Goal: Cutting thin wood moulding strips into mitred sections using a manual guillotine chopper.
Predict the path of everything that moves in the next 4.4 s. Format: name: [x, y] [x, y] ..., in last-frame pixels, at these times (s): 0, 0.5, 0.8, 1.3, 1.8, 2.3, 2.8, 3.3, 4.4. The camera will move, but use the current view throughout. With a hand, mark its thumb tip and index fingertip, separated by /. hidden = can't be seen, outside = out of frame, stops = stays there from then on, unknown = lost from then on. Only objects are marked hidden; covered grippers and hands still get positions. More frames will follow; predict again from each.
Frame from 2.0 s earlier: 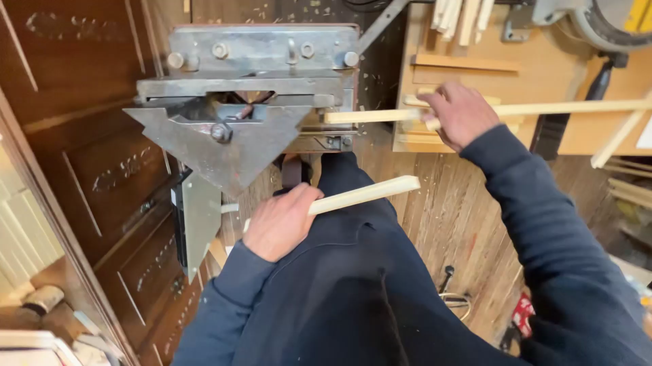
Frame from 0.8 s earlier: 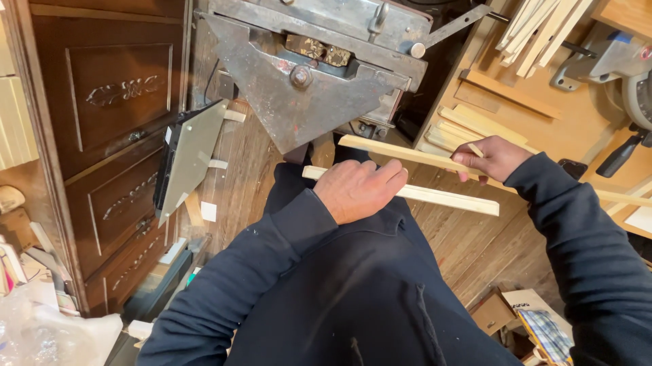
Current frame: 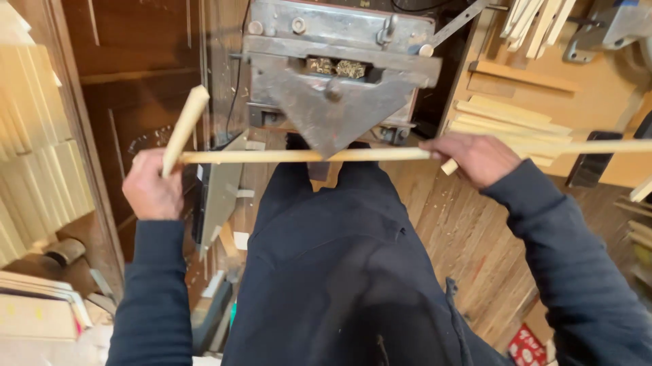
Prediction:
long thin wood moulding strip: [458, 151] [470, 130] [443, 143] [427, 139] [438, 132] [423, 134] [402, 136] [317, 137] [315, 135]
short mitred wood moulding piece: [183, 132] [198, 59] [208, 63] [78, 49] [188, 65] [243, 102] [236, 99] [209, 105] [204, 96]
small wood offcut stick: [449, 167] [422, 125] [375, 142] [373, 140] [383, 129] [380, 128] [310, 180] [277, 132] [267, 130]
left hand: [175, 160]/[175, 157] [179, 99]/[172, 95] [190, 100]/[179, 99] [86, 97]/[90, 74] [160, 100]/[157, 70] [239, 106]/[248, 100] [224, 102]/[233, 99] [154, 93]/[140, 80] [156, 90]/[149, 80]
right hand: [452, 162]/[425, 148] [434, 126]/[433, 122] [383, 135]/[372, 113] [381, 139]/[368, 107] [387, 135]/[378, 117] [389, 132]/[374, 106] [317, 156]/[314, 137] [288, 133]/[267, 107] [280, 133]/[254, 110]

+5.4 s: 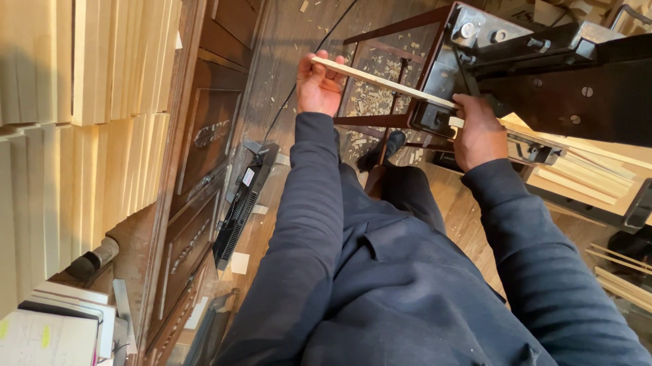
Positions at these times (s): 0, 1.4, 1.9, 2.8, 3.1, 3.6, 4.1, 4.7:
long thin wood moulding strip: [530, 132] [626, 141] [603, 130] outside outside outside outside [635, 136]
short mitred wood moulding piece: [387, 83] [425, 82] [441, 75] [431, 62] [411, 69] [417, 67] [418, 65] [427, 68]
small wood offcut stick: [456, 122] [464, 119] [491, 72] hidden hidden hidden hidden hidden
left hand: [316, 67]/[311, 58] [463, 126]/[466, 113] [479, 67]/[487, 63] [466, 87]/[467, 84] [465, 89]/[464, 82] [464, 91]/[462, 85] [470, 87]/[466, 83] [477, 88]/[474, 85]
right hand: [465, 126]/[457, 99] [468, 127]/[479, 95] [471, 116]/[479, 97] [486, 113]/[501, 81] [470, 117]/[489, 95] [491, 104]/[491, 91] [537, 150]/[530, 151] [568, 145]/[562, 136]

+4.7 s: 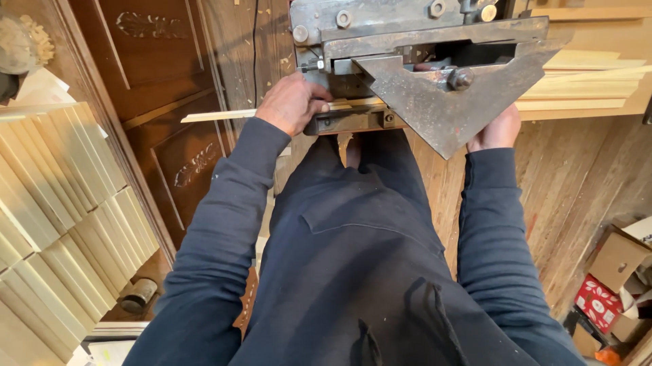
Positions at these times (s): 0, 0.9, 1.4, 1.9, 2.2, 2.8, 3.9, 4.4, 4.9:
long thin wood moulding strip: [545, 78] [528, 84] [524, 89] [522, 89] [519, 88] [520, 86] [517, 88] stops
short mitred wood moulding piece: [265, 112] [279, 111] [284, 112] stops
left hand: [327, 105]/[329, 98] [345, 104]/[348, 100] [348, 104]/[349, 97] [347, 103]/[341, 95] [343, 104]/[340, 89] [345, 106]/[337, 88] [350, 102]/[344, 84] stops
right hand: [501, 90]/[492, 81] [492, 86]/[480, 80] [481, 91]/[480, 84] [483, 93]/[480, 86] [484, 93]/[481, 91] [506, 89]/[488, 92] [442, 95]/[446, 81] [441, 93]/[443, 81] [432, 107]/[434, 91]

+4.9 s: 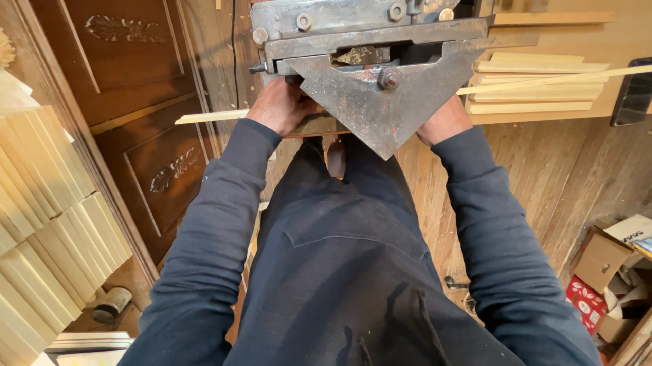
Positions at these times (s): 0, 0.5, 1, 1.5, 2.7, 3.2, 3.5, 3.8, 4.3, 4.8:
long thin wood moulding strip: [479, 88] [477, 86] [479, 86] [480, 85] [510, 73] [481, 73] [473, 73] [474, 75] [480, 76] [491, 79]
left hand: [318, 105]/[314, 85] [319, 106]/[313, 84] [319, 106]/[311, 79] [323, 104]/[316, 83] [319, 104]/[312, 96] [309, 105]/[309, 90] [320, 105]/[307, 87] [322, 99]/[315, 91] [312, 109]/[313, 95] [330, 104]/[331, 84]
right hand: [403, 108]/[404, 91] [406, 105]/[404, 90] [402, 104]/[401, 88] [392, 105]/[397, 86] [397, 105]/[401, 84] [401, 104]/[404, 91] [404, 102]/[406, 81] [410, 98]/[408, 82] [412, 101]/[410, 89] [415, 97]/[417, 88]

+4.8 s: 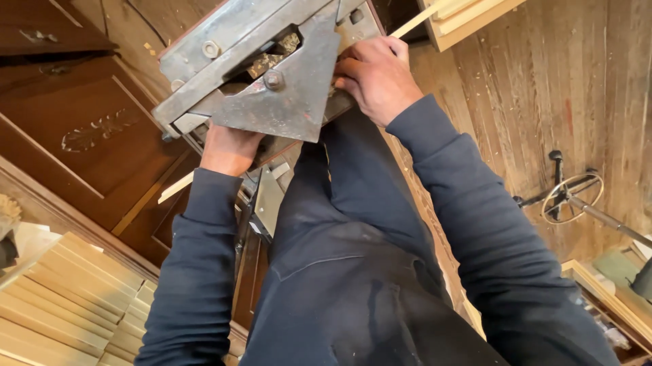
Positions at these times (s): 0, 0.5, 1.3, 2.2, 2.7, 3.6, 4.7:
long thin wood moulding strip: [410, 25] [408, 24] [407, 26] [400, 29] [396, 33] [405, 39] [395, 43]
left hand: [269, 124]/[263, 105] [269, 127]/[262, 107] [269, 127]/[262, 104] [262, 120]/[260, 102] [269, 124]/[260, 104] [253, 135]/[253, 126] [250, 130]/[252, 118]
right hand: [339, 83]/[337, 73] [341, 80]/[337, 70] [340, 83]/[336, 71] [338, 84]/[336, 71] [330, 89]/[321, 63] [303, 115]/[301, 101] [333, 101]/[320, 80]

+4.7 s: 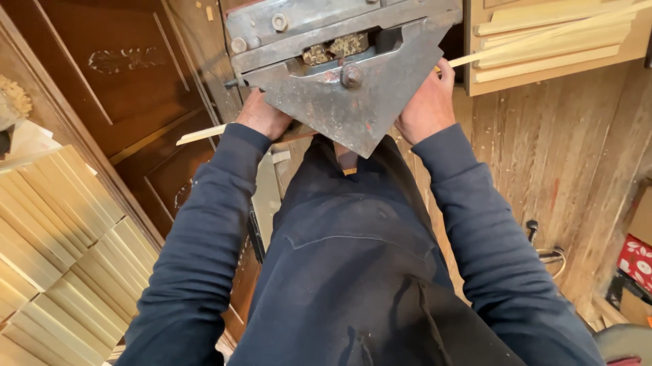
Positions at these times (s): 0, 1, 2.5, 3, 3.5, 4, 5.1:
long thin wood moulding strip: [464, 60] [459, 56] [459, 59] [462, 55] [451, 62] [466, 61] [479, 69]
short mitred wood moulding piece: [240, 125] [241, 118] [254, 119] [251, 118] [249, 121] [254, 126] [260, 128]
left hand: [296, 100]/[300, 89] [310, 100]/[308, 90] [313, 101]/[312, 94] [312, 100]/[311, 93] [311, 100]/[310, 92] [311, 104]/[311, 98] [317, 114]/[315, 107]
right hand: [389, 95]/[385, 72] [379, 85]/[382, 59] [389, 93]/[390, 68] [384, 91]/[390, 64] [382, 94]/[386, 67] [380, 97]/[380, 75] [427, 143]/[426, 123]

